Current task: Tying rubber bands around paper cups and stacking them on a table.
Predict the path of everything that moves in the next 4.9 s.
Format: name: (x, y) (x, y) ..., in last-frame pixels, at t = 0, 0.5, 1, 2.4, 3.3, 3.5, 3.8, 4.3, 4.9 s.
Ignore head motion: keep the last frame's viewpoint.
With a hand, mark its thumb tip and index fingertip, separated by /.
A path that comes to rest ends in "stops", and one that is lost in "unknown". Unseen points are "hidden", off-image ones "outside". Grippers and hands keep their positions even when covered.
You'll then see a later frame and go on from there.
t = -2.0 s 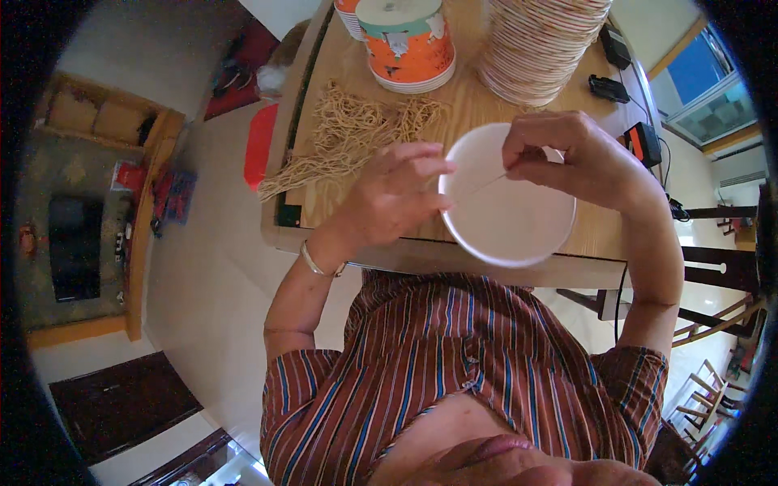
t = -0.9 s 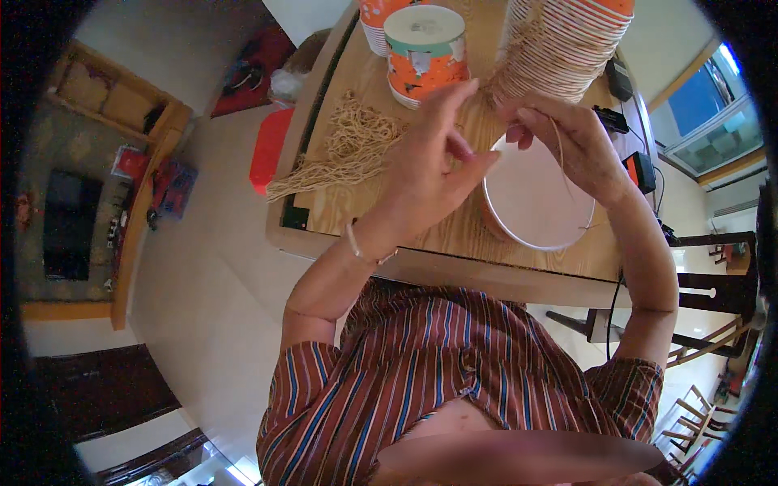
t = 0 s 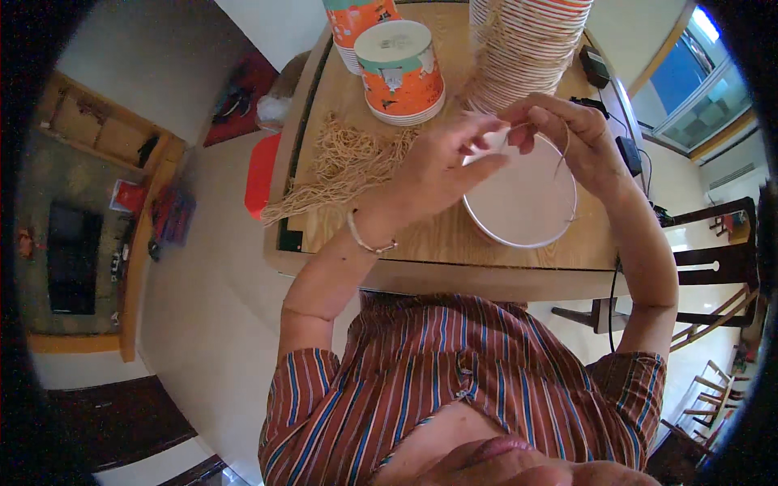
paper cup with white interior: (520, 188) (520, 188) (520, 188) (520, 188) (520, 188) (520, 188) (520, 188) (521, 188) (510, 214)
thin tan string: (564, 136) (547, 174) (527, 171) (513, 171) (511, 198) (509, 200) (511, 195) (517, 193) (509, 222)
left hand: (500, 153)/(502, 125) (465, 161)/(469, 151) (476, 164)/(469, 160) (464, 132)/(471, 178) (484, 156)/(478, 168) (478, 157)/(474, 170) (480, 164)/(477, 171) (466, 134)/(465, 134) (458, 183)/(449, 195)
right hand: (534, 113)/(507, 117) (538, 173)/(522, 162) (504, 158)/(492, 123) (509, 153)/(499, 157) (486, 180)/(482, 164) (490, 179)/(492, 176) (494, 180)/(499, 181) (496, 181)/(498, 178) (491, 201)/(491, 208)

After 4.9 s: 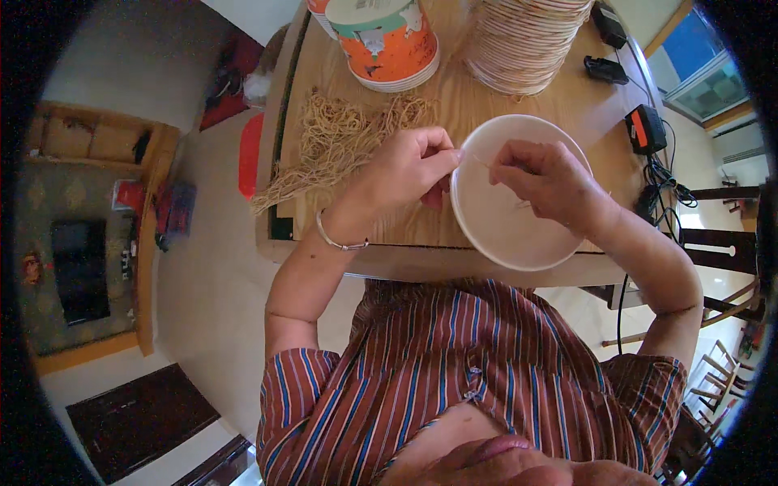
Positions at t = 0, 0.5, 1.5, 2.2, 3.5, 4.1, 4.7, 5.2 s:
paper cup with white interior: (521, 192) (523, 196) (525, 194) (523, 194) (526, 192) (533, 190) (538, 195) (540, 195)
thin tan string: (520, 200) (515, 200) (511, 197) (498, 188) (531, 182) (499, 180) (495, 184) (492, 188)
left hand: (459, 155)/(449, 169) (460, 163)/(453, 165) (462, 163)/(459, 163) (444, 189)/(447, 176) (474, 151)/(477, 145) (466, 153)/(475, 136) (480, 205)/(486, 196) (472, 193)/(468, 184)
right hand: (498, 176)/(499, 184) (490, 190)/(489, 192) (483, 191)/(481, 188) (478, 185)/(477, 184) (487, 206)/(469, 168) (477, 175)/(479, 180) (478, 170)/(485, 195) (478, 180)/(482, 198)

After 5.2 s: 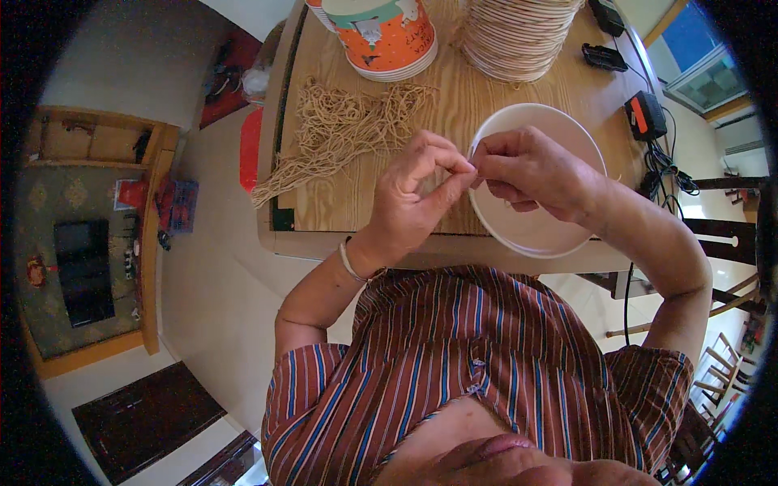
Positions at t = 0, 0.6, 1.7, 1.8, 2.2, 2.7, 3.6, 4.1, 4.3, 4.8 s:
left hand: (469, 179)/(464, 170) (460, 163)/(458, 160) (460, 165)/(466, 152) (461, 166)/(467, 157) (463, 169)/(469, 157) stops
right hand: (475, 166)/(479, 184) (479, 175)/(482, 170) (485, 161)/(488, 149) (493, 177)/(484, 153) (485, 173)/(483, 161) (484, 166)/(483, 168) (484, 162)/(488, 150) (495, 167)/(485, 147) (494, 174)/(485, 152) (494, 182)/(479, 157)

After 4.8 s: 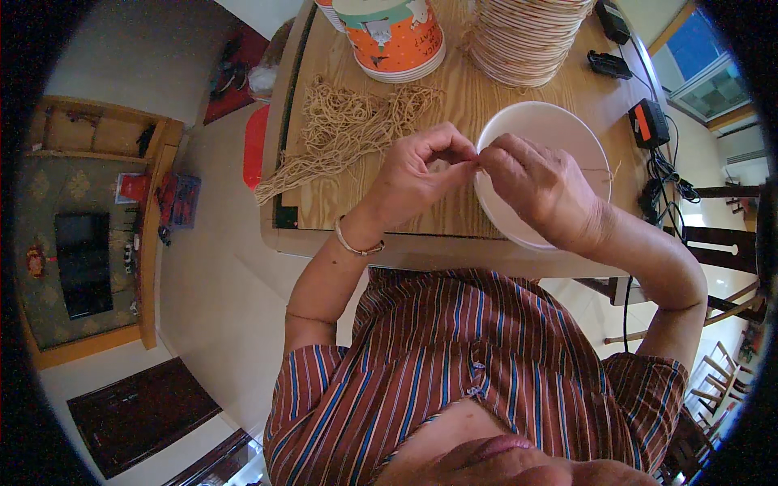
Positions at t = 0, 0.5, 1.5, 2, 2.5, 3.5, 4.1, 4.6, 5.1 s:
right hand: (499, 185)/(486, 160) (498, 169)/(497, 163) (499, 167)/(497, 150) (503, 163)/(501, 154) (492, 157)/(492, 146) (496, 150)/(499, 153) (496, 162)/(494, 150) (496, 162)/(502, 148) (498, 146)/(495, 161)

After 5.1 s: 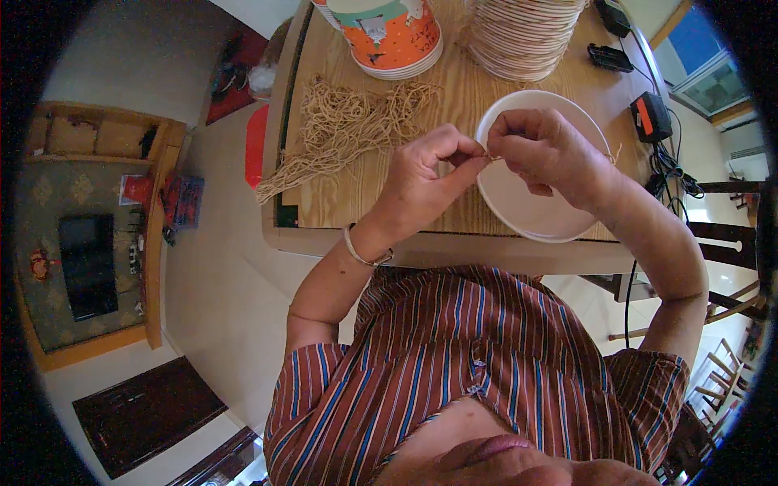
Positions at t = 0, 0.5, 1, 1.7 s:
right hand: (495, 142)/(493, 157) (492, 166)/(490, 152) (495, 157)/(499, 147) (497, 141)/(498, 157)

